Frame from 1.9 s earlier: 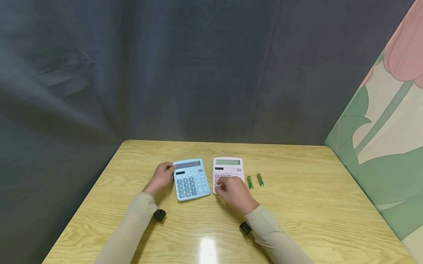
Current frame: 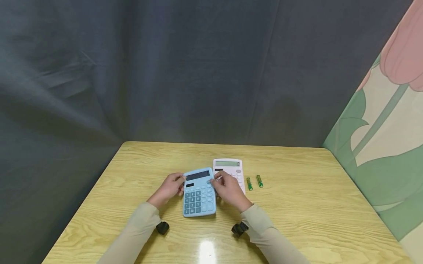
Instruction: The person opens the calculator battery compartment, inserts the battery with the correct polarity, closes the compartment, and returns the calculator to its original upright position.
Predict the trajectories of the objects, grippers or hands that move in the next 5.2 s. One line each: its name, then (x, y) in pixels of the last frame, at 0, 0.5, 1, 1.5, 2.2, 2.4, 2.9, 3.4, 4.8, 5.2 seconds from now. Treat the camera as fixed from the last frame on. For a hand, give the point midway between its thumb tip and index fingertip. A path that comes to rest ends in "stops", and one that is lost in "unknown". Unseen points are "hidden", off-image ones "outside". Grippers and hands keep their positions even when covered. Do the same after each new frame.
blue calculator: (199, 192) (201, 192) (201, 193) (198, 192) (198, 192) (198, 194) (195, 195) (193, 197) stops
left hand: (192, 178) (192, 176) (206, 179) (207, 176) (205, 176) (204, 179) (195, 177) (190, 182) (192, 187) (193, 187)
right hand: (216, 180) (216, 179) (214, 178) (210, 177) (205, 177) (204, 178) (206, 185) (203, 189) stops

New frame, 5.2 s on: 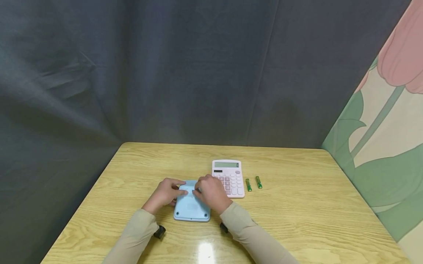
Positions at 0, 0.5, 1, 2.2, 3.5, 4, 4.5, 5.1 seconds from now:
blue battery cover: (193, 187) (193, 187) (193, 187) (193, 186) (192, 183) (198, 181) (211, 180) (228, 178)
right hand: (199, 191) (200, 191) (201, 191) (202, 190) (200, 186) (206, 184) (218, 182) (233, 181)

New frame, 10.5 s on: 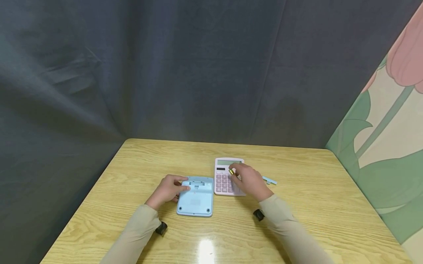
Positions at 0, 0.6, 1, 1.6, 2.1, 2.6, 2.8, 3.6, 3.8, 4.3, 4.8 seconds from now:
green and gold battery: (233, 173) (211, 174) (202, 176) (198, 179) (196, 180) (194, 183) stops
right hand: (235, 173) (212, 175) (203, 177) (200, 179) (198, 180) (196, 183) (195, 184) (195, 186) stops

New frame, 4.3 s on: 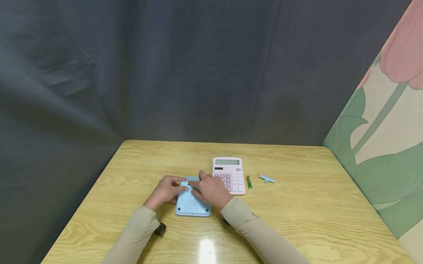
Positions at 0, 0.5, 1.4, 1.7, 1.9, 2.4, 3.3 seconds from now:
right hand: (194, 188) (196, 187) (202, 187) (204, 186) (208, 185) (216, 182) (239, 180)

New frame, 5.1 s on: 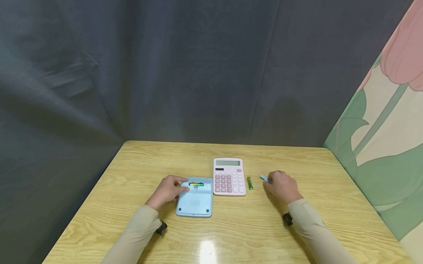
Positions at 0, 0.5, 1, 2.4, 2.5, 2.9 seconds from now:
blue battery cover: (267, 180) (267, 178) (266, 179) (250, 175) (248, 175) (242, 176)
right hand: (274, 185) (272, 184) (272, 184) (253, 179) (252, 179) (246, 179)

